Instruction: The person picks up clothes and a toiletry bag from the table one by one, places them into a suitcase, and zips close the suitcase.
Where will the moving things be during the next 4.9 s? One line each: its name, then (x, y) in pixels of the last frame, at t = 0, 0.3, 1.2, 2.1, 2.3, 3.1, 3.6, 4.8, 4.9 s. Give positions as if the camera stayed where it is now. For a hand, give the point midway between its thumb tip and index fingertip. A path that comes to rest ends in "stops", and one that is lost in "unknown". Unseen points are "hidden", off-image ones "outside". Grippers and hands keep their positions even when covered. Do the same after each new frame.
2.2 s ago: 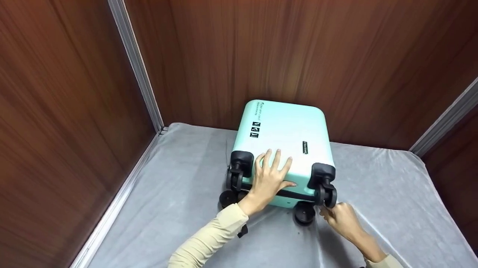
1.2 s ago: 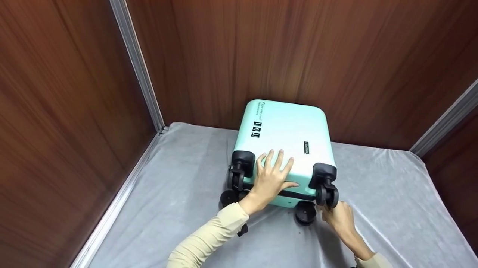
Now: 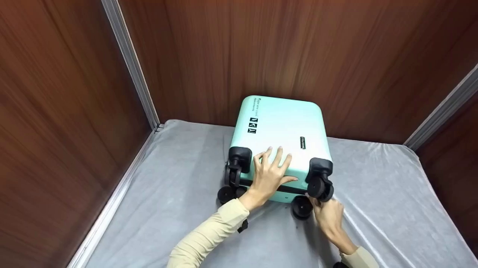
left hand: (298, 165) (298, 165) (295, 168) (301, 200) (306, 203) (311, 204) (309, 201) (310, 199) unknown
right hand: (318, 199) (313, 198) (317, 202) (314, 200) (314, 199) (317, 200) (338, 177) (318, 165) unknown

